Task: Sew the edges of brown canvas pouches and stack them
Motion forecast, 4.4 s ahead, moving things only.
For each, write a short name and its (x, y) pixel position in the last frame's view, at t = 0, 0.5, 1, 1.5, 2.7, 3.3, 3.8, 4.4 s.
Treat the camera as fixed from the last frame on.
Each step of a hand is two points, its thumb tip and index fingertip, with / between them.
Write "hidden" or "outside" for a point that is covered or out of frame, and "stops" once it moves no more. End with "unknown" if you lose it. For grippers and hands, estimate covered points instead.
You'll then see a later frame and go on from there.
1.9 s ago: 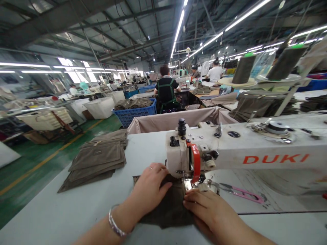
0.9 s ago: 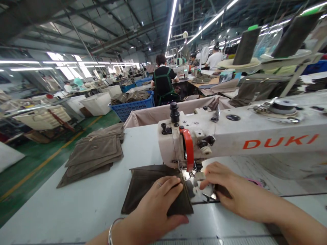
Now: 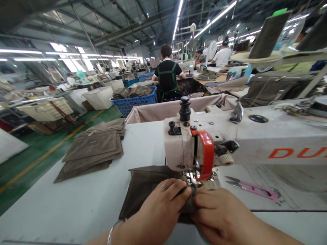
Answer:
brown canvas pouch: (154, 193) (156, 182) (157, 182) (156, 183) (148, 180) (165, 215) (164, 230) (168, 231)
left hand: (181, 206)/(194, 195) (182, 206)/(191, 198) (183, 210)/(192, 205) (184, 213)/(195, 212) (181, 184)/(187, 186) (152, 200)/(145, 190) outside/(154, 228) outside
right hand: (198, 217)/(190, 226) (198, 215)/(190, 218) (203, 214)/(197, 219) (201, 211)/(190, 213) (200, 196)/(188, 193) (192, 205)/(185, 201) outside outside

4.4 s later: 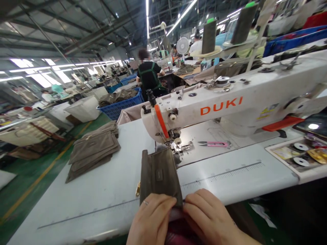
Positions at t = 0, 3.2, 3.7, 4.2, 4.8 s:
brown canvas pouch: (160, 180) (157, 157) (155, 149) (151, 140) (154, 173)
left hand: (166, 209)/(177, 201) (174, 175)/(178, 175) (171, 162)/(174, 160) (168, 149)/(171, 148) (173, 178)/(175, 168)

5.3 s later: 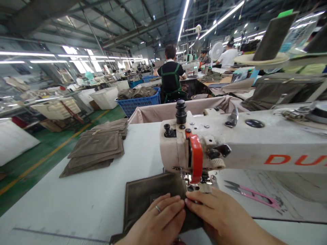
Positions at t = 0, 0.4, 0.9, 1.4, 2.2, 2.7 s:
brown canvas pouch: (156, 203) (156, 184) (155, 168) (153, 177) (155, 169) (154, 168)
left hand: (185, 234)/(188, 214) (181, 212)/(186, 191) (170, 193)/(179, 188) (184, 197)/(188, 196) (180, 182)/(183, 186) (180, 182)/(184, 184)
right hand: (202, 209)/(185, 204) (201, 201)/(184, 186) (205, 181)/(207, 188) (194, 198)/(187, 201) (194, 184)/(189, 187) (194, 185)/(188, 187)

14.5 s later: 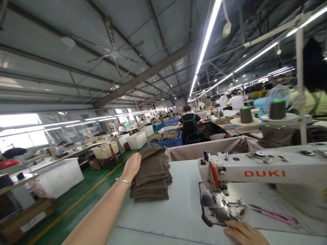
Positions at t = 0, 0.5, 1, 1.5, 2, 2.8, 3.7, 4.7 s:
brown canvas pouch: (151, 155) (181, 243) (189, 244) (209, 226) (205, 229) (199, 211) stops
left hand: (146, 155)/(145, 154) outside (189, 234)/(191, 232) (206, 212)/(205, 210) (201, 214)/(201, 218) (210, 195)/(213, 196) (214, 210)/(221, 210) (214, 222)/(222, 216)

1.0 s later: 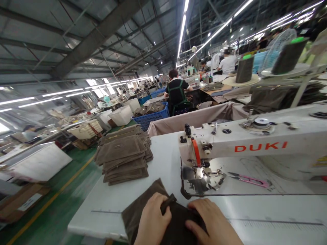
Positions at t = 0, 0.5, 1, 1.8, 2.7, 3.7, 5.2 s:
brown canvas pouch: (166, 218) (184, 215) (179, 219) (178, 184) (176, 184) (178, 184) (178, 177)
left hand: (167, 208)/(169, 205) (180, 204)/(180, 197) (174, 205)/(176, 204) (191, 167)/(193, 167) (193, 181)/(200, 179) (192, 194)/(201, 187) (198, 193)/(202, 192)
right hand: (192, 225)/(189, 214) (194, 210)/(199, 213) (194, 212)/(199, 219) (200, 189)/(193, 184) (203, 193)/(194, 187) (212, 179)/(209, 179) (209, 193)/(203, 195)

